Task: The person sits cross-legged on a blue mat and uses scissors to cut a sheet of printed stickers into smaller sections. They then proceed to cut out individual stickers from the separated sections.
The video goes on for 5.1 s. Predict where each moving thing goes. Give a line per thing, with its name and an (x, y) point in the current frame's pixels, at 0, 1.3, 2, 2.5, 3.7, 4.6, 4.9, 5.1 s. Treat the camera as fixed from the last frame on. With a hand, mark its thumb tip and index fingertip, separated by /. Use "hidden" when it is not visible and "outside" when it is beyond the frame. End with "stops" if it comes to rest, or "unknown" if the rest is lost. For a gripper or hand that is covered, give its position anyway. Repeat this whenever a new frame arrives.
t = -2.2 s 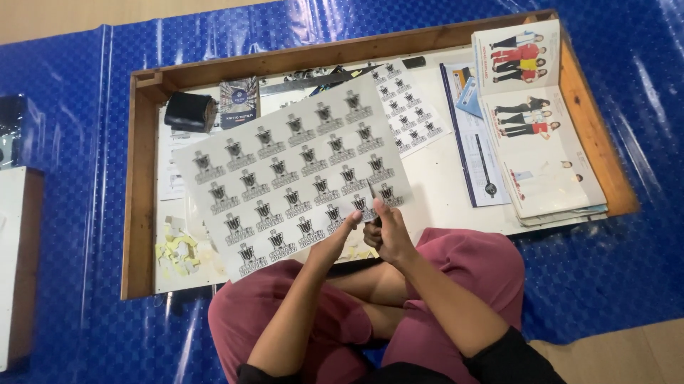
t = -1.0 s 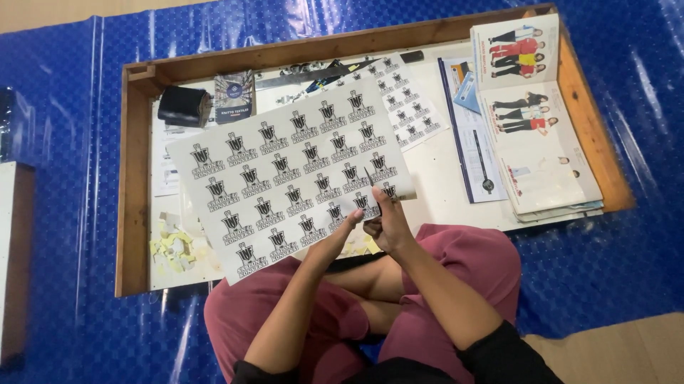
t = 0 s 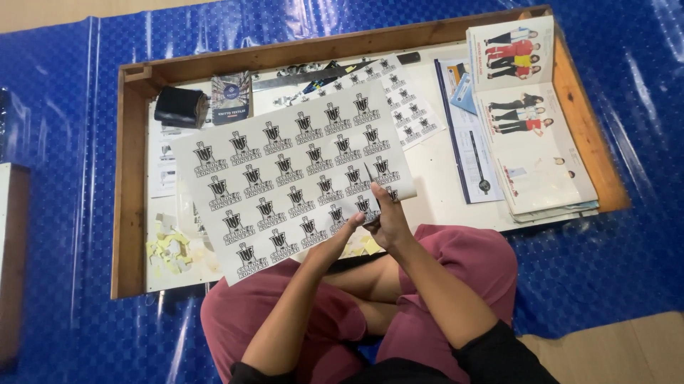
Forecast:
large printed sticker sheet: (293, 178) (300, 177) (203, 179) (256, 176) (285, 182) (293, 188) stops
left hand: (362, 206)/(349, 221) (368, 208)/(348, 219) (309, 208)/(296, 204) (336, 196)/(321, 207) (360, 213)/(343, 229) (381, 218)/(366, 220) (376, 212)/(372, 224) (377, 218)/(374, 226)
right hand: (378, 185)/(373, 189) (380, 182)/(369, 183) (376, 190)/(362, 205) (373, 177)/(358, 192) (379, 180)/(364, 190) (387, 177)/(367, 200) (387, 177)/(368, 197) (390, 169)/(371, 188)

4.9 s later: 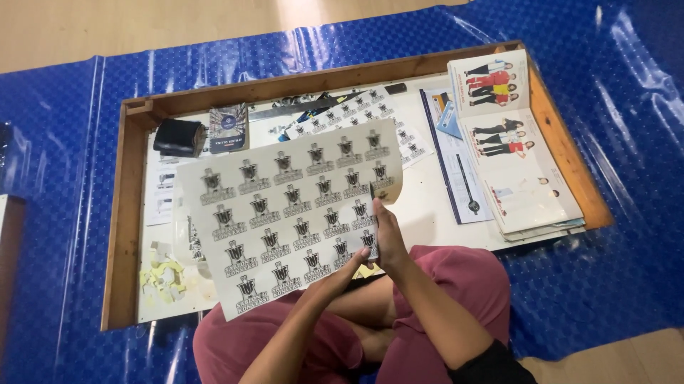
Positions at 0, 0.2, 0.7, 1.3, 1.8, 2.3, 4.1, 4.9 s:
small black scissors: (374, 201) (376, 198) (379, 196) (381, 193) (385, 188) (389, 184) (400, 168) (405, 166)
large printed sticker sheet: (291, 212) (294, 211) (298, 212) (302, 212) (307, 211) (310, 214) (315, 221) (318, 219)
left hand: (369, 233)/(366, 246) (371, 239)/(368, 248) (367, 244)/(369, 248) (370, 246)/(370, 254) (368, 248)/(363, 251) (371, 258)/(374, 259) (367, 265)/(378, 261) (359, 269)/(371, 260)
right hand: (379, 199)/(361, 219) (381, 191)/(364, 211) (383, 189)/(364, 203) (387, 195)/(369, 205) (392, 188)/(371, 198) (393, 181)/(371, 187) (399, 163)/(392, 164) (402, 158)/(400, 162)

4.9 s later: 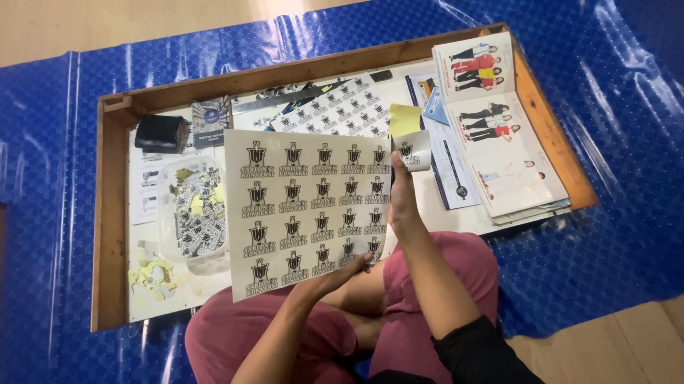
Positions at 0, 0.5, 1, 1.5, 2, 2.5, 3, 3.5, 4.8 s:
small black scissors: (392, 154) (392, 155) (393, 168) (391, 168) (378, 181) (368, 191) (349, 187) (369, 179) (331, 218)
large printed sticker sheet: (308, 211) (308, 207) (313, 200) (308, 167) (321, 130) stops
printed sticker strip: hidden hidden hidden (412, 151) (340, 177) (287, 193) (318, 193) (311, 184) (308, 188)
left hand: (351, 260)/(363, 250) (354, 261)/(360, 251) (356, 253)/(363, 253) (347, 220)/(342, 229) (316, 203)/(293, 185) (276, 198)/(275, 195) (280, 199)/(278, 188) (265, 199)/(266, 190) (301, 205)/(295, 202)
right hand: (389, 145)/(387, 150) (388, 142)/(389, 150) (385, 144)/(391, 154) (398, 160)/(393, 183) (339, 204)/(349, 223) (365, 200)/(374, 202) (342, 185)/(351, 201) (362, 176)/(364, 182) (331, 210)/(329, 224)

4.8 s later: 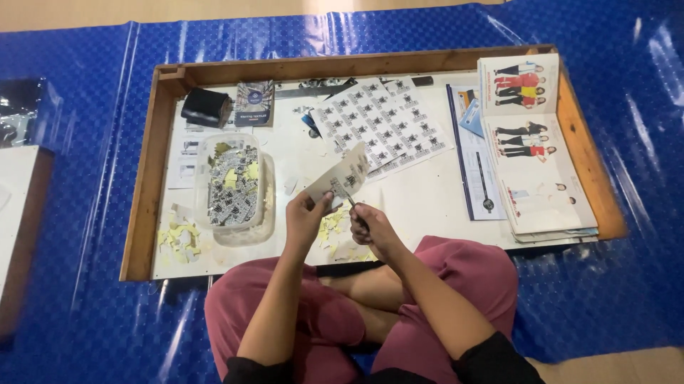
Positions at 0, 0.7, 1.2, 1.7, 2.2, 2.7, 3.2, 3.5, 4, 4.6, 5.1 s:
small black scissors: (357, 212) (359, 207) (358, 201) (359, 200) (360, 198) (362, 197) (361, 197) (362, 198) (360, 197) (360, 204) (407, 187)
printed sticker strip: (339, 179) (345, 186) (348, 186) (351, 187) (354, 190) (355, 192) (357, 192) (358, 194) (359, 194) (374, 197) (374, 197)
left hand: (329, 195)/(323, 191) (339, 199)/(333, 196) (341, 202)/(335, 198) (345, 204)/(338, 200) (347, 205)/(341, 202) (347, 206)/(341, 203) (348, 206)/(341, 203) (348, 209)/(342, 206) (348, 211)/(343, 207) (333, 210)/(331, 204) (329, 210)/(319, 209)
right hand: (358, 205)/(354, 217) (364, 201)/(363, 217) (364, 199)/(365, 215) (364, 197)/(367, 214) (365, 195)/(364, 213) (366, 194)/(363, 216) (365, 196)/(369, 218) (366, 191)/(370, 214) (363, 189)/(365, 211) (363, 197)/(363, 215) (414, 180)/(410, 196)

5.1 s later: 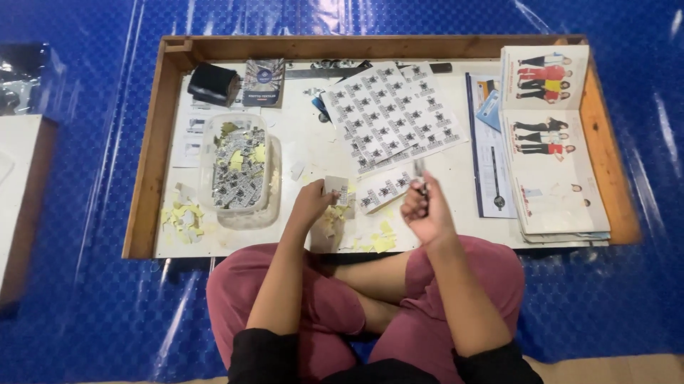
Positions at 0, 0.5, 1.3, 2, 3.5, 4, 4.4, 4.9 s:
small black scissors: (420, 179) (443, 182) (416, 195) (388, 197) (375, 200) stops
printed sticker strip: (387, 188) (387, 188) (386, 182) (361, 160) (376, 170) (383, 175) (383, 178) (387, 183)
left hand: (337, 196)/(326, 195) (372, 211)/(356, 186) (368, 208)/(353, 179) (342, 181)/(336, 177) (357, 189)/(352, 189) (363, 194)/(357, 194) (367, 197)/(361, 200) (371, 203)/(366, 207)
right hand: (428, 172)/(422, 189) (452, 169)/(443, 183) (404, 184)/(409, 199) (394, 189)/(381, 204) (378, 195)/(375, 218) (380, 194)/(380, 216) (382, 194)/(382, 218) (385, 193)/(388, 219)

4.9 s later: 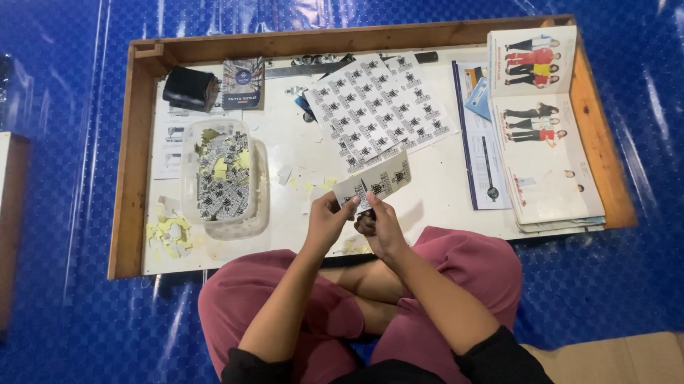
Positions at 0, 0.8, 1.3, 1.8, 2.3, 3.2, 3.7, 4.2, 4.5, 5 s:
small black scissors: (368, 195) (369, 197) (378, 195) (435, 179) (422, 182) (397, 178) (367, 196) (365, 195) stops
printed sticker strip: (373, 181) (385, 190) (385, 202) (385, 202) (377, 203) (362, 190) (342, 172) (355, 179) (355, 178) (363, 183)
single printed sticker: hidden (350, 197) (322, 196) (334, 201) hidden hidden hidden hidden hidden hidden
left hand: (360, 201)/(354, 205) (358, 203)/(354, 206) (326, 201)/(311, 186) (375, 209)/(365, 185) (373, 212)/(364, 188) (352, 184)/(345, 188) (335, 176)/(334, 182) (349, 182)/(347, 192) (348, 181)/(346, 192) (356, 186)/(352, 198)
right hand: (373, 190)/(377, 217) (373, 187)/(378, 220) (384, 184)/(381, 204) (444, 166)/(434, 182) (429, 168)/(421, 184) (381, 182)/(389, 189) (369, 188)/(362, 206) (368, 189)/(364, 208) (368, 189)/(367, 210) (368, 187)/(374, 208)

